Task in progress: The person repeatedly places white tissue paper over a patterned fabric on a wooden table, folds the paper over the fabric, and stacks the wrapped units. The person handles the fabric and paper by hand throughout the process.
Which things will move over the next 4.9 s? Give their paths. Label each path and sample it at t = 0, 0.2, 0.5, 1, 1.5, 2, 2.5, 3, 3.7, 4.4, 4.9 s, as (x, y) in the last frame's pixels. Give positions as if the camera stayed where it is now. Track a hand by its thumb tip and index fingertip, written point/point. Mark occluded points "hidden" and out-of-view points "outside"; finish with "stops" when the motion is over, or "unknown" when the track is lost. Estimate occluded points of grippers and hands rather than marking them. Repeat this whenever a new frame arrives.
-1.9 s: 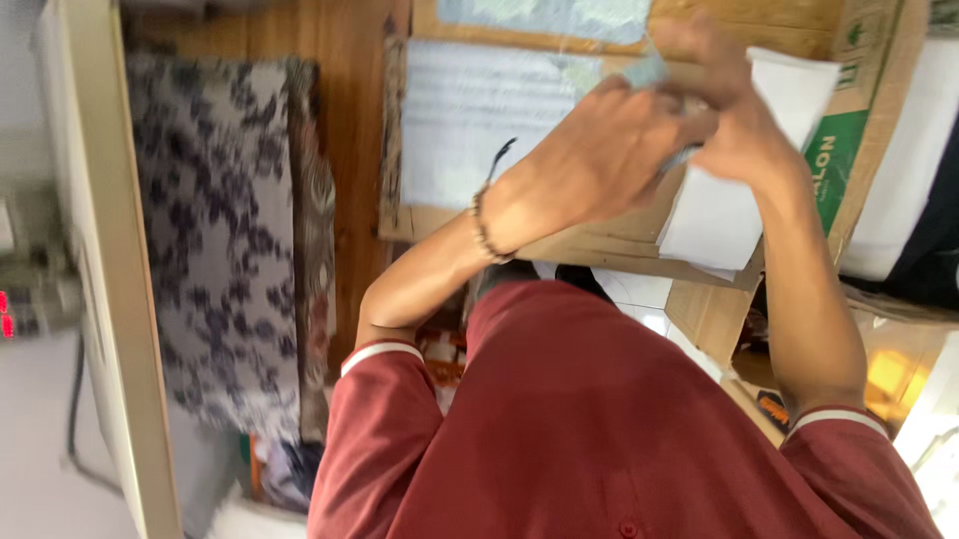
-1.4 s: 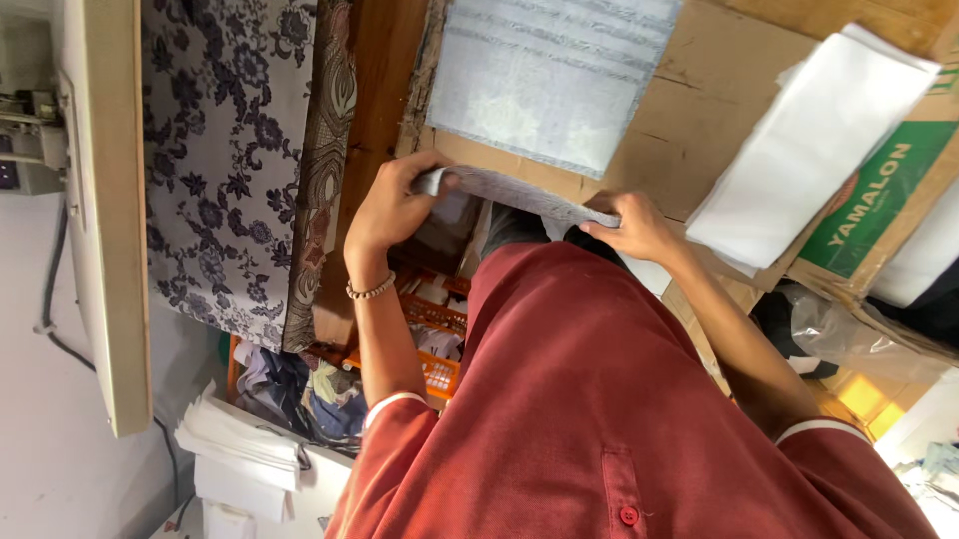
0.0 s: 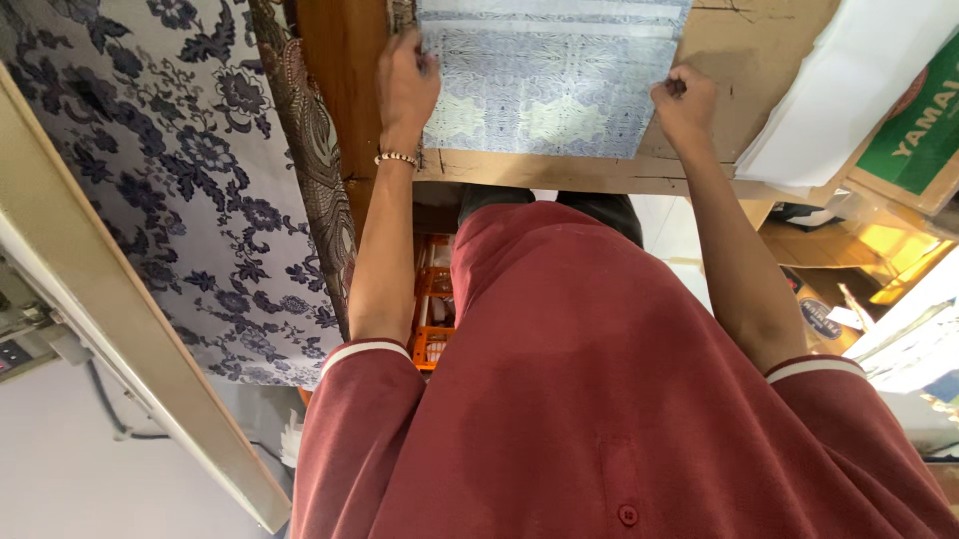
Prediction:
white tissue paper sheet: (836, 82) (836, 82) (836, 82) (905, 77) (942, 65) outside (807, 152) (520, 156) (525, 128) (533, 122) (533, 122)
left hand: (428, 51)/(423, 44) (417, 65)/(405, 56) (565, 100)/(554, 68) (746, 140)/(748, 107) (806, 138)/(802, 110) outside (836, 180)/(829, 142) (428, 143)/(427, 135) (417, 113)/(401, 103) (376, 122)/(364, 119) (360, 111)/(354, 114)
right hand: (656, 86)/(664, 82) (697, 75)/(713, 55) unknown

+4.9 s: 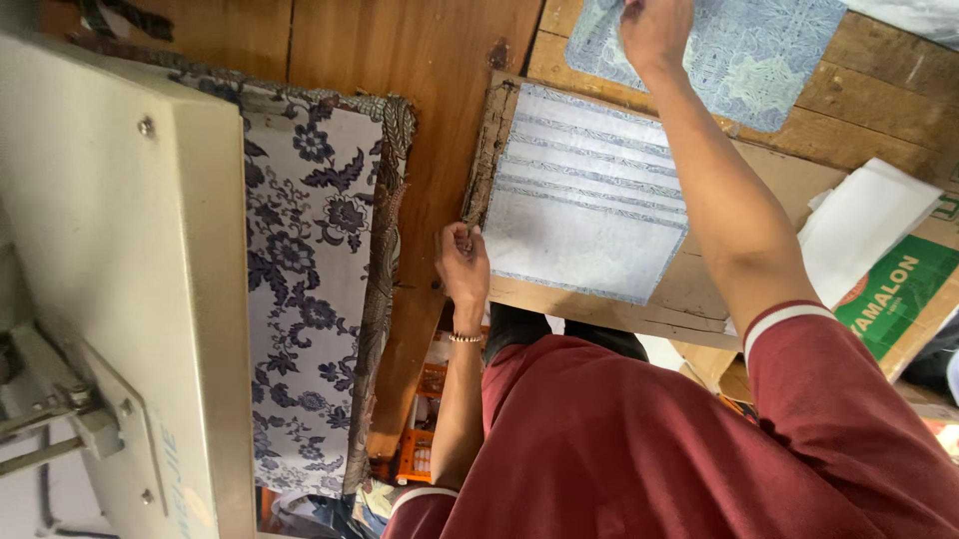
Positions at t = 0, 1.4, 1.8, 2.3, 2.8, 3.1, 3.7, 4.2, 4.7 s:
light blue patterned fabric piece: (712, 48) (740, 348) (609, 335) (584, 273) (584, 262) stops
white tissue paper sheet: (857, 232) (857, 232) (857, 232) (857, 232) (857, 232) (857, 232) (800, 265) (877, 297) (908, 352)
left hand: (477, 228)/(468, 230) (821, 429)/(865, 422) (558, 359)/(554, 337) (519, 246)/(512, 243) (518, 230)/(506, 223) (518, 234)/(507, 224) (670, 334)/(662, 320) (842, 315)/(816, 284) (937, 378)/(922, 372)
right hand: (636, 7)/(635, 3) (753, 358)/(759, 334) (698, 353)/(709, 341) (669, 273)/(670, 265) (672, 260)/(674, 254) (731, 260)/(752, 246) (839, 208)/(847, 211) (911, 290)/(922, 292) (920, 362)/outside

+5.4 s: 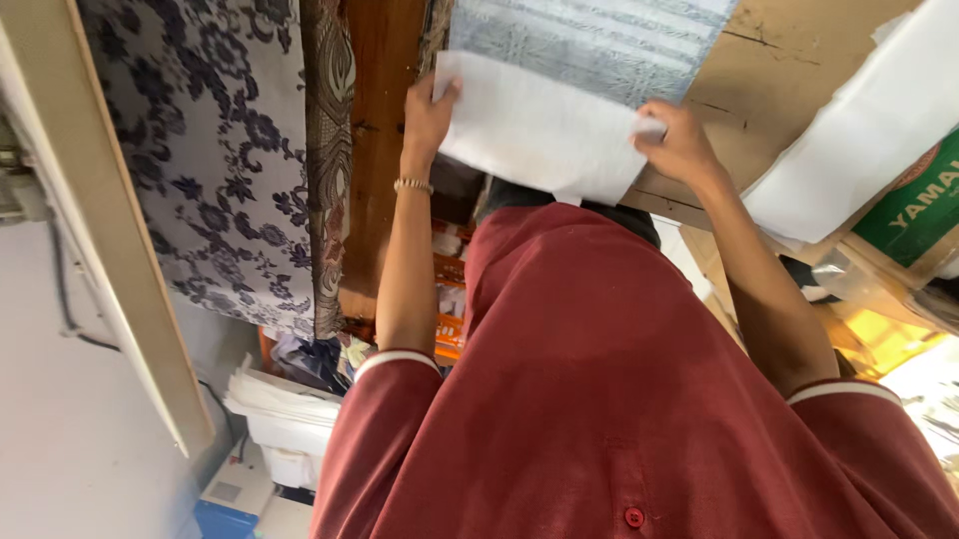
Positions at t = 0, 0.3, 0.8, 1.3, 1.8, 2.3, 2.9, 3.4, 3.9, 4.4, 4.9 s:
white tissue paper sheet: (539, 129) (555, 105) stops
left hand: (458, 80)/(457, 80) (453, 70)/(448, 67) (450, 71)/(437, 49) (434, 96)/(413, 78) (430, 109)/(411, 96) (451, 12)/outside outside outside outside outside outside
right hand: (634, 138)/(639, 124) (647, 111)/(652, 95) (655, 109)/(666, 86) outside outside outside outside outside outside outside outside

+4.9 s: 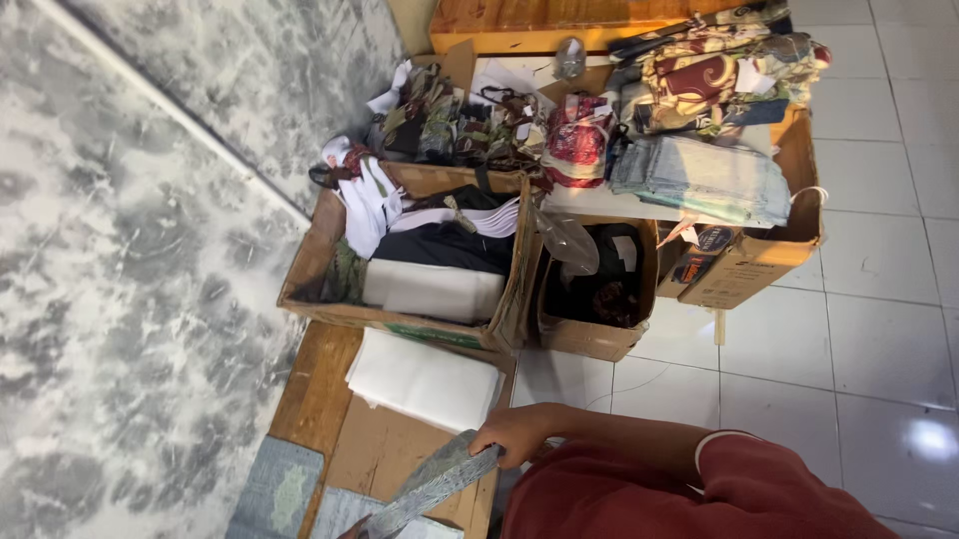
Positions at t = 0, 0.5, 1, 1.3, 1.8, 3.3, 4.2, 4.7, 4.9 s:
light blue patterned fabric piece: (432, 482) outside outside outside outside outside outside outside hidden
white tissue paper sheet: (426, 380) (426, 380) (426, 380) (426, 380) (426, 380) (418, 393) outside outside outside
left hand: (385, 497)/(379, 484) outside outside outside outside outside outside outside outside
right hand: (504, 463)/(491, 466) outside/(461, 538) outside outside outside (388, 385)/(390, 384) outside outside outside

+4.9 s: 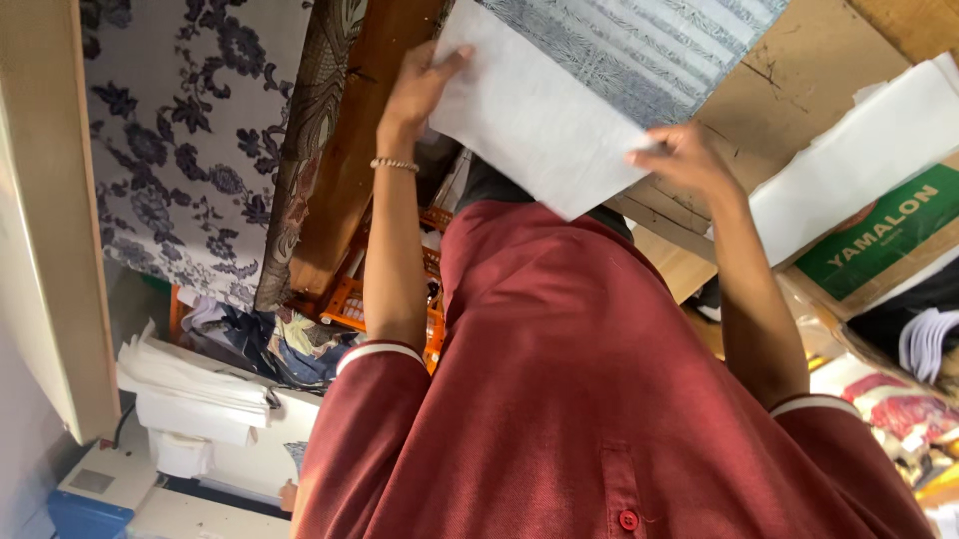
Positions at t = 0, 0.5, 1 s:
white tissue paper sheet: (536, 112) (577, 103) (575, 101)
left hand: (469, 52)/(475, 52) (489, 49)/(482, 53) (482, 57)/(473, 30)
right hand: (634, 159)/(635, 155) (671, 130)/(677, 121) (672, 130)/(687, 115)

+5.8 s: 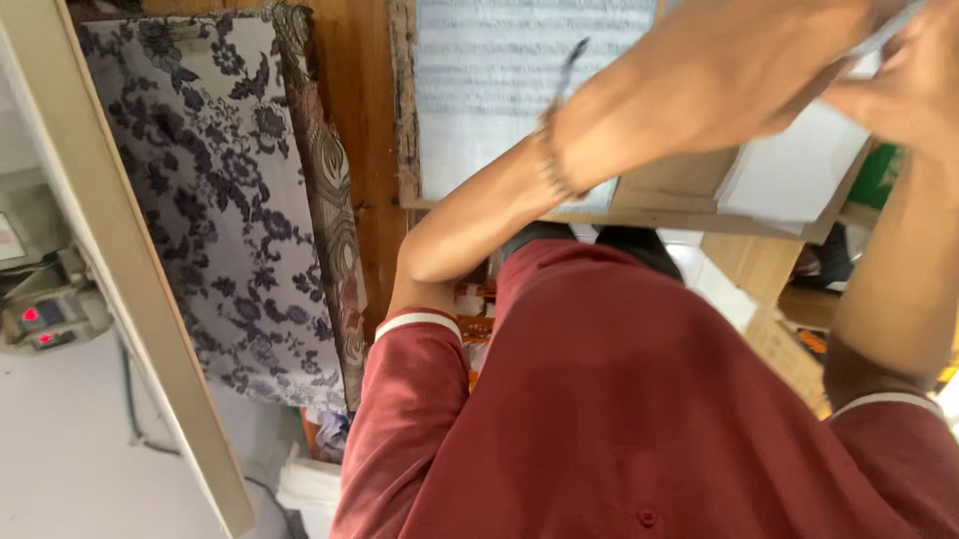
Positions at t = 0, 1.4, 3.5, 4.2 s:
light blue patterned fabric piece: (884, 37) (508, 178) (490, 180) (490, 180)
white tissue paper sheet: (794, 168) (794, 168) (812, 130) (745, 187)
left hand: (831, 74)/outside (422, 164)/(418, 153) (723, 148)/(679, 113) (743, 217)/(753, 185)
right hand: (774, 104)/(789, 84) (600, 154)/(597, 142) (881, 58)/(887, 41) (729, 223)/(732, 175)

